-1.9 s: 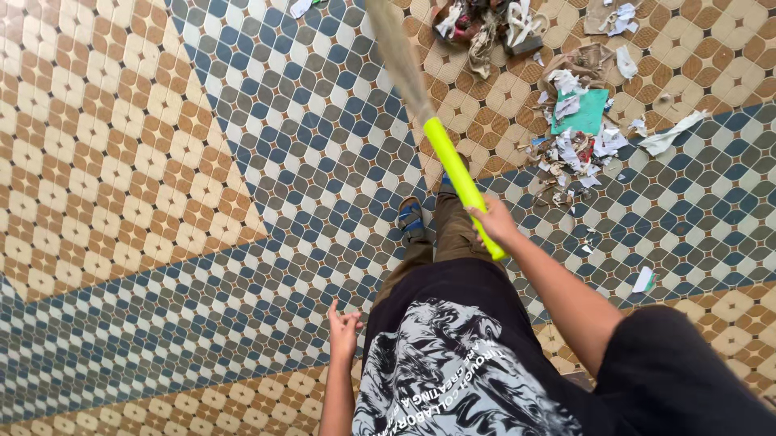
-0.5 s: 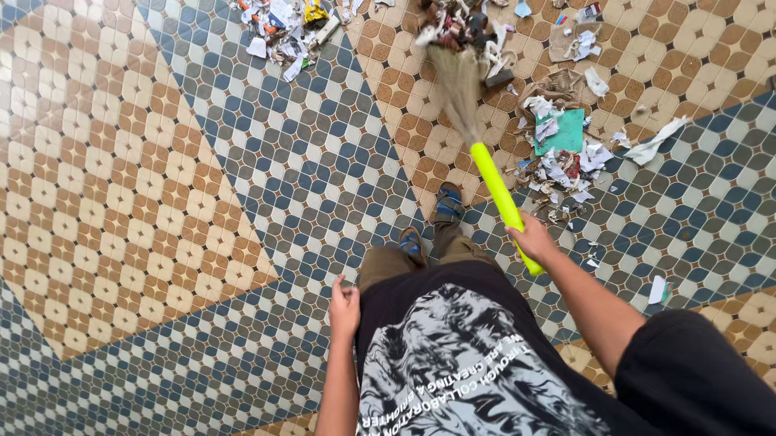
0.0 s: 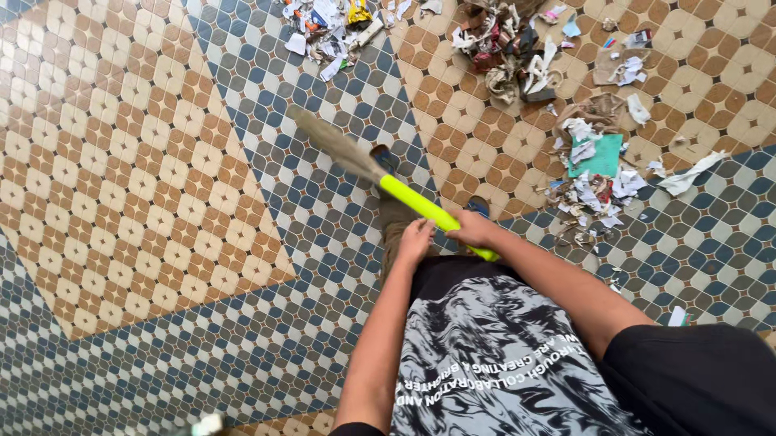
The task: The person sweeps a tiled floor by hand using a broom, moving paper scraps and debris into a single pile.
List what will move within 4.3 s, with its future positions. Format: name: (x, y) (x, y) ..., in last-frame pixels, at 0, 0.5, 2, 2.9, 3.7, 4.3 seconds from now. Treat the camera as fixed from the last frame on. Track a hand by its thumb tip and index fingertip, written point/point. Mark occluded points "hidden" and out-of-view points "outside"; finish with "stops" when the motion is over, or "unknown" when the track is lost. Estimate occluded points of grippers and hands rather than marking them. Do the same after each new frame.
grass broom with neon yellow handle: (387, 183) (363, 110) (307, 81) (264, 87) (411, 34) (274, 97)
heap of crumpled brown paper and wrappers: (507, 51) (507, 51) (507, 51) (507, 51) outside (506, 44)
left hand: (433, 221)/(431, 221) (413, 153)/(411, 158) (262, 221)/(265, 214) (281, 211)/(282, 205) (292, 200)/(293, 194) (291, 204)/(290, 196)
right hand: (447, 234)/(444, 223) (392, 164)/(391, 164) (336, 141)/(343, 136) (309, 147)/(317, 143) (420, 115)/(427, 116) (317, 155)/(324, 147)

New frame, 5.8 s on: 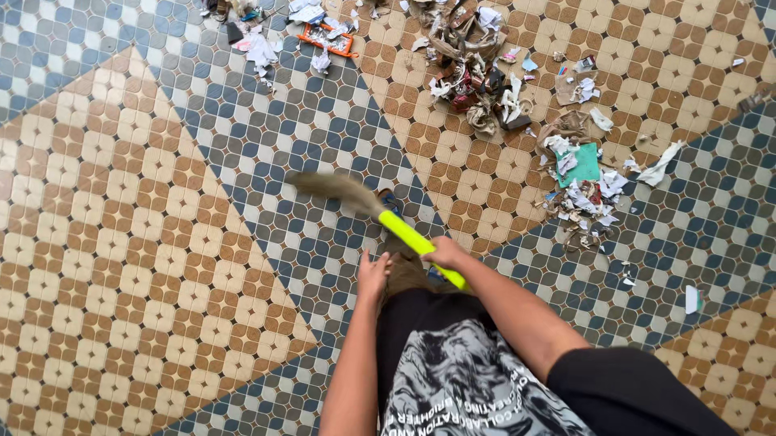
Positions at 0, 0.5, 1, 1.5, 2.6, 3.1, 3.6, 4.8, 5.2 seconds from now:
grass broom with neon yellow handle: (386, 217) (476, 204) (405, 253) (422, 182) (296, 152) (243, 142) (275, 119) (305, 126) (349, 79)
orange plastic frame: (326, 39) (326, 39) (326, 39) (326, 39) (326, 39) (326, 39) (326, 39) (326, 39) outside
left hand: (388, 253)/(368, 246) (390, 311)/(382, 303) (395, 309)/(385, 301) (369, 324)/(361, 322) (318, 324)/(316, 321) (318, 330)/(315, 325) (305, 292)/(301, 288) (298, 318)/(288, 314) (318, 324)/(313, 322)
right hand: (422, 258)/(428, 250) (507, 278)/(508, 266) (455, 288)/(454, 262) (475, 246)/(473, 238) (375, 212)/(375, 208) (287, 170)/(289, 163) (331, 170)/(331, 141) (347, 165)/(351, 140) (383, 139)/(385, 117)

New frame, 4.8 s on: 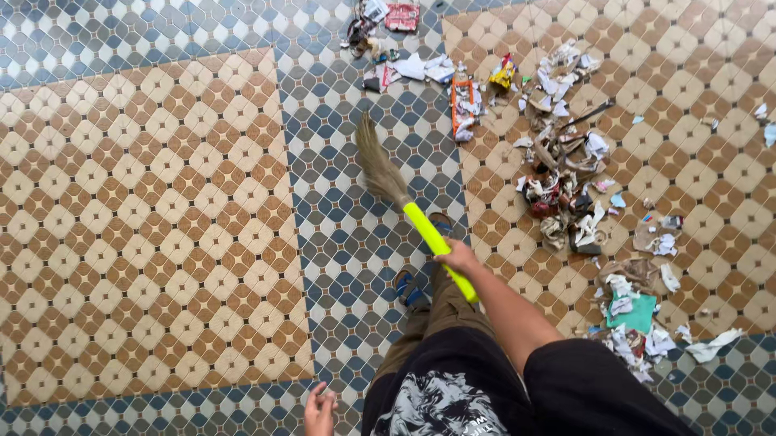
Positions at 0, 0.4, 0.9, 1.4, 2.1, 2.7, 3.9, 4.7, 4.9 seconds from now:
grass broom with neon yellow handle: (410, 208) (471, 190) (461, 215) (423, 242) (437, 238) (447, 201) (505, 130) (449, 112) (388, 126)
orange plastic frame: (462, 108) (485, 92) (511, 75) stops
large white paper scrap: (418, 68) (418, 68) (418, 68) (418, 68) (418, 68) (418, 68) (431, 32) (430, 23) (430, 23)
left hand: (334, 385)/(324, 374) (347, 396)/(341, 388) (335, 376)/(330, 364) (360, 392)/(358, 381) (348, 404)/(347, 394) (345, 356)/(348, 346) (370, 280)/(371, 271) (370, 245)/(371, 231) (369, 234)/(366, 228)
right hand: (435, 259)/(445, 235) (481, 255)/(488, 233) (480, 262)/(483, 248) (470, 300)/(468, 265) (475, 283)/(478, 258) (471, 260)/(485, 236) (541, 185)/(550, 167) (493, 170)/(497, 149) (424, 164)/(430, 156)

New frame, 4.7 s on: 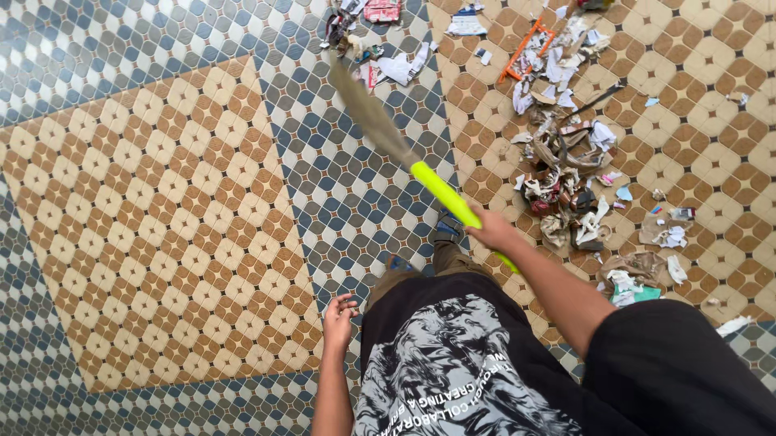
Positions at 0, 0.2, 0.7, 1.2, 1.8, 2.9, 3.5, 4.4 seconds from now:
grass broom with neon yellow handle: (420, 170) (360, 185) (355, 163) (276, 178) (327, 157) (318, 167) (292, 187) (368, 147)
white, red and black wrapper: (369, 75) (369, 75) (353, 55) (328, 49) hidden hidden hidden (350, 14)
large white paper scrap: (400, 68) (400, 68) (360, 56) outside stops
left hand: (349, 310)/(350, 295) (348, 300)/(347, 291) (358, 222)/(355, 220) (322, 205)/(319, 208) (373, 223)/(359, 209) (361, 232)/(355, 216) (302, 239)/(302, 229) (291, 258)/(295, 248)
right hand: (465, 230)/(471, 203) (398, 223)/(405, 210) (387, 237)/(396, 214) (302, 227)/(305, 219) (344, 244)/(354, 220) (329, 255)/(341, 234) (315, 237)/(323, 231) (386, 234)/(394, 222)

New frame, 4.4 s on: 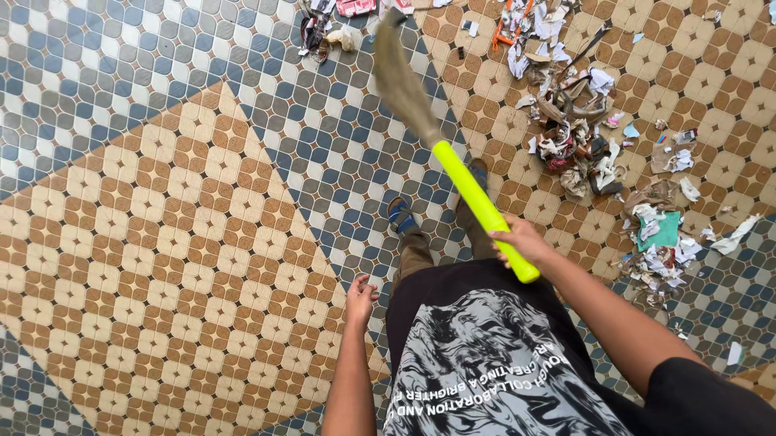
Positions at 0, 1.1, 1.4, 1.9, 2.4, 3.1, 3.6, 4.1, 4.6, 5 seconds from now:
grass broom with neon yellow handle: (441, 149) (510, 105) (444, 135) (542, 67) (432, 83) (385, 72) (385, 3) (323, 62) (420, 11) (323, 50)
white, red and black wrapper: (394, 10) outside outside outside outside stops
clump of dark mixed scraps: (320, 31) (320, 31) (320, 31) (320, 31) (314, 19) outside outside stops
left hand: (371, 283)/(369, 272) (447, 266)/(437, 255) (451, 271)/(438, 262) (466, 226)/(457, 218) (495, 127)/(489, 134) (447, 94)/(440, 100) (454, 82)/(431, 73) (374, 96)/(361, 91) (474, 103)/(431, 78) (389, 113)/(349, 103)
right hand: (489, 234)/(487, 219) (600, 175)/(584, 162) (509, 166)/(509, 153) (588, 131)/(587, 131) (525, 156)/(515, 150) (437, 109)/(436, 110) (437, 96)/(445, 61) (367, 98)/(363, 93) (458, 110)/(457, 95) (381, 118)/(377, 113)

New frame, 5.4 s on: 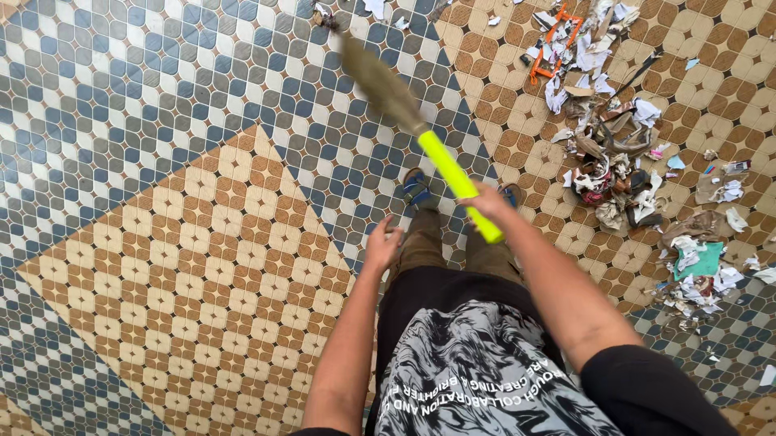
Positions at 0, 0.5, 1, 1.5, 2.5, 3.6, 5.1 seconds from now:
grass broom with neon yellow handle: (427, 140) (528, 147) (492, 115) (344, 141) (475, 52) (484, 39) (473, 132)
clump of dark mixed scraps: (326, 17) (336, 15) (336, 15) (336, 15) outside outside outside
left hand: (400, 230)/(390, 215) (370, 258)/(360, 250) (379, 253)/(376, 240) (380, 304)/(378, 294) (435, 291)/(427, 282) (437, 275)/(429, 261) (453, 332)/(448, 315)
right hand: (459, 202)/(460, 188) (573, 237)/(585, 200) (500, 222)/(509, 204) (407, 205)/(415, 201) (554, 128)/(563, 125) (553, 119)/(551, 93) (530, 182)/(529, 153)

